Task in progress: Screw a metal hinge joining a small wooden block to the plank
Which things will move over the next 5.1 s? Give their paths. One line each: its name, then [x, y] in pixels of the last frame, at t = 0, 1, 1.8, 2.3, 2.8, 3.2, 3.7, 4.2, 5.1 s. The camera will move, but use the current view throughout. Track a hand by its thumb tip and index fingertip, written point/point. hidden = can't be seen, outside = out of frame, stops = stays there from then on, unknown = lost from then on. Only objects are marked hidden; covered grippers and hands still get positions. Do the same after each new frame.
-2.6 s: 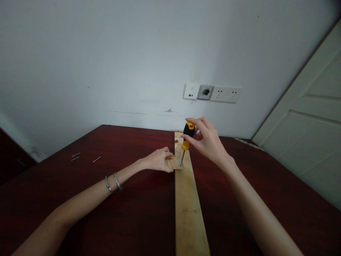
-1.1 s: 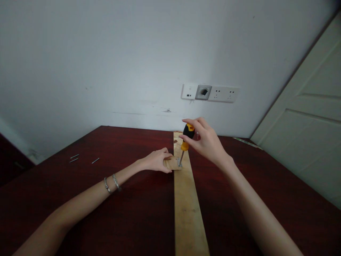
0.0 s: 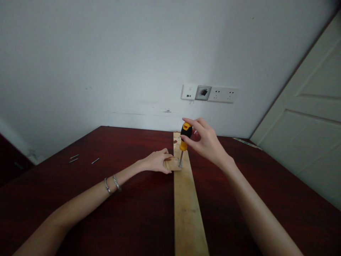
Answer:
yellow and black screwdriver: [184, 144] [184, 143] [184, 142] [197, 143] [189, 161] stops
small wooden block: [173, 164] [172, 165] [172, 164] [173, 165] [172, 163] [172, 162] [169, 157] [168, 156] [164, 154]
metal hinge: [179, 164] [179, 164] [179, 164] [180, 164] [179, 163] [180, 162] [179, 157] [179, 156] [180, 148]
left hand: [171, 174]/[174, 160] [170, 174]/[174, 160] [170, 174]/[174, 159] [170, 174]/[174, 159] [170, 173]/[172, 160] [170, 171]/[172, 158] [168, 166]/[172, 152] [167, 166]/[172, 151] [164, 163]/[166, 149]
right hand: [184, 136]/[182, 120] [183, 137]/[182, 119] [182, 136]/[183, 118] [195, 130]/[198, 115] [185, 151]/[184, 145] [182, 148]/[185, 145] [183, 144]/[182, 146] [176, 152]/[182, 158] [181, 144]/[182, 149]

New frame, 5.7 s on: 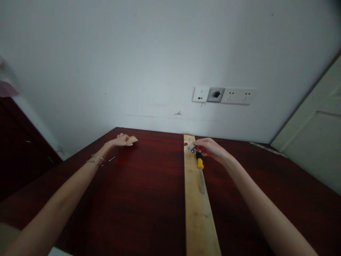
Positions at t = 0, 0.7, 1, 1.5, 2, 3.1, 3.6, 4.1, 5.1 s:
metal hinge: [191, 147] [191, 148] [190, 149] [190, 155] [190, 153] [189, 153] [189, 152] [189, 152] [127, 162]
metal screw: hidden hidden [186, 153] [184, 157] [184, 155] [184, 153] [185, 152] [185, 154] [92, 159]
left hand: [133, 145]/[129, 139] [148, 143]/[150, 136] [186, 159]/[187, 152] [187, 161]/[185, 155] [186, 158]/[178, 150] [187, 157]/[185, 154] [187, 156]/[182, 149] [187, 156]/[187, 154] [99, 153]/[98, 156]
right hand: [193, 143]/[193, 148] [192, 143]/[191, 148] [191, 143]/[194, 150] [187, 147]/[192, 154] [187, 147]/[190, 153] [187, 146]/[189, 152] [186, 146]/[190, 152] [187, 146]/[188, 151] [127, 156]/[128, 160]

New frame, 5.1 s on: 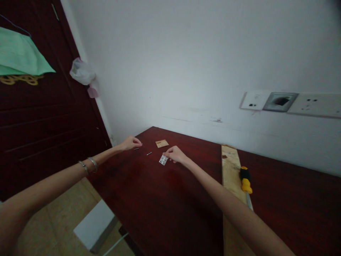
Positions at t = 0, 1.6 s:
metal hinge: [164, 159] [146, 163]
metal screw: [137, 149] [132, 159]
left hand: [142, 145]/[141, 147] [145, 140]/[146, 142]
right hand: [163, 153]/[164, 157] [171, 149]/[171, 148]

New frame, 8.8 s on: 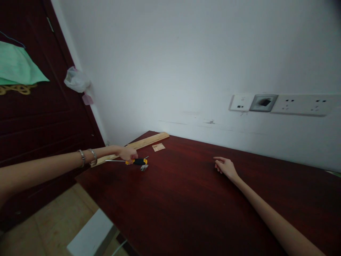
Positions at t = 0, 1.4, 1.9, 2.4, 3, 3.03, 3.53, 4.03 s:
yellow and black screwdriver: [131, 162] hidden hidden [169, 150] [171, 145] stops
right hand: [216, 161]/[213, 158] [217, 162]/[212, 160] [217, 162]/[212, 160] [217, 161]/[212, 160] [223, 160]/[221, 156] [223, 161]/[222, 155] [224, 162]/[225, 160] [224, 163]/[225, 160]

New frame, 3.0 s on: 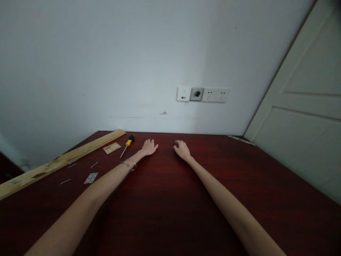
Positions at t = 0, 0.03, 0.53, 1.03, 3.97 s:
right hand: [176, 146]/[175, 143] [177, 146]/[176, 142] [177, 147]/[178, 145] [177, 148]/[178, 146] [101, 147]/[97, 142]

